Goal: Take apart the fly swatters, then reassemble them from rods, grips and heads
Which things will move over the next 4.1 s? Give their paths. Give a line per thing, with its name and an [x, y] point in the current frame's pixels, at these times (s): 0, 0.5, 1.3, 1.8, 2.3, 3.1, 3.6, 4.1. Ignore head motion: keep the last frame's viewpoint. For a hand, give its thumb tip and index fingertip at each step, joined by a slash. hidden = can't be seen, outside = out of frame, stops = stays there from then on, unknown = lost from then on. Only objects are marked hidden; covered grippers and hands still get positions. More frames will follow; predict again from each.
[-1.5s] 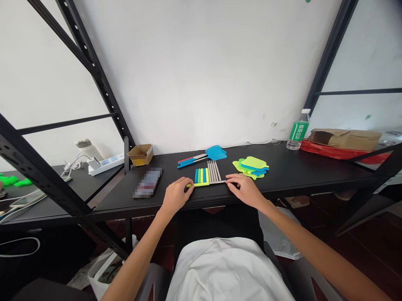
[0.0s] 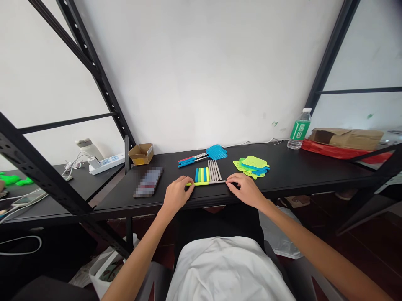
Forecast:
right hand: [229, 183]/[226, 185] [229, 183]/[226, 185] [229, 183]/[225, 184] [229, 184]/[225, 185] [230, 183]/[226, 183] [230, 184]/[227, 184] [230, 184]/[226, 180] [244, 170]/[243, 162]

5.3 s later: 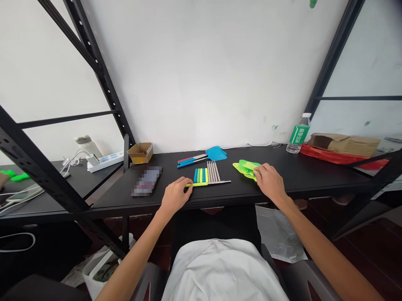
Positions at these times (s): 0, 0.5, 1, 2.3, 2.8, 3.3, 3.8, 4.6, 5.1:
yellow-green fly swatter head: [253, 166] [252, 169] [259, 164] [246, 174] [246, 175] [246, 176] [245, 177] [243, 178] [242, 178]
right hand: [256, 172]/[255, 172] [253, 174]/[256, 174] [267, 166]/[268, 166] [254, 178]/[253, 163] [254, 179]/[248, 169] [254, 178]/[248, 170] [251, 175]/[247, 170] [251, 178]/[246, 171] [249, 179]/[242, 176]

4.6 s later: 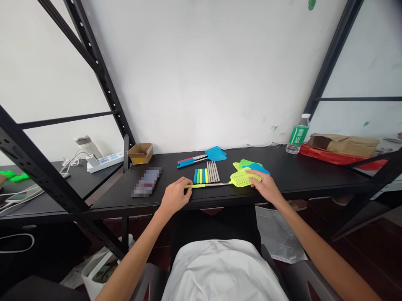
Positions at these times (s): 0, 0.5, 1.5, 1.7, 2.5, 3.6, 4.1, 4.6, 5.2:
metal rod with yellow-green grip: [207, 185] [206, 185] [206, 184] [206, 182] [204, 176] [203, 171] [195, 167] [183, 171] [182, 171]
yellow-green fly swatter head: [243, 178] [242, 178] [242, 177] [242, 175] [239, 164] [237, 163] [230, 163] [223, 167] [223, 170]
left hand: [188, 187]/[192, 186] [190, 186]/[193, 186] [189, 186]/[192, 187] [189, 186]/[192, 187] [191, 177]/[191, 181] [192, 167]/[190, 170] [180, 163]/[178, 167] [174, 162]/[180, 166] [186, 163]/[184, 177]
right hand: [251, 178]/[246, 171] [249, 180]/[242, 176] [248, 178]/[243, 174] [248, 178]/[243, 173] [245, 163]/[240, 163] [244, 164]/[245, 154] [242, 168]/[239, 154] [238, 172]/[231, 157] [234, 168]/[230, 158]

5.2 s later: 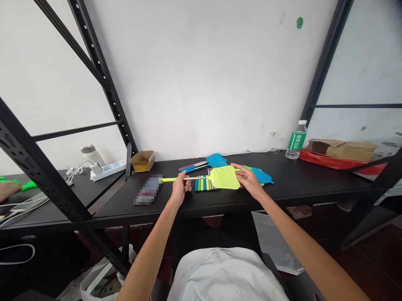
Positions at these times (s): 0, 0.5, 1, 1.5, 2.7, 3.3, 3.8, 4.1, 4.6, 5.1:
right hand: [235, 175]/[230, 165] [233, 175]/[230, 166] [233, 174]/[230, 170] [232, 175]/[231, 175] [234, 174]/[230, 168] [233, 173]/[231, 173] [232, 175]/[230, 168] [235, 174]/[232, 163] [234, 175]/[230, 168] [232, 175]/[231, 174]

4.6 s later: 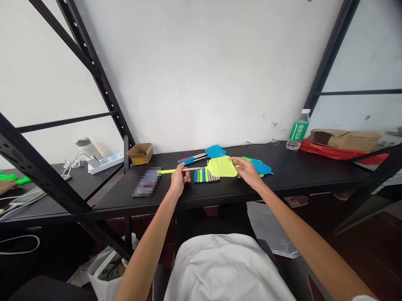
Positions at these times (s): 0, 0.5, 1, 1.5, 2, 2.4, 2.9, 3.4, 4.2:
metal rod with yellow-green grip: [182, 170] [182, 170] [184, 170] [188, 171] [190, 172] [193, 173] [196, 167] stops
yellow-green fly swatter head: [222, 166] [223, 165] [223, 167] [228, 170] [230, 170] [232, 169] [234, 166] stops
left hand: [186, 163]/[185, 175] [186, 163]/[187, 175] [191, 164]/[192, 174] [196, 166]/[196, 176] [199, 168]/[198, 176] [200, 167]/[199, 180] [187, 162]/[185, 175] [190, 164]/[190, 172] [184, 161]/[183, 173]
right hand: [233, 167]/[229, 160] [231, 167]/[230, 166] [230, 169]/[229, 165] [230, 168]/[227, 161] [232, 165]/[231, 158] [232, 167]/[232, 158] [235, 163]/[237, 155] stops

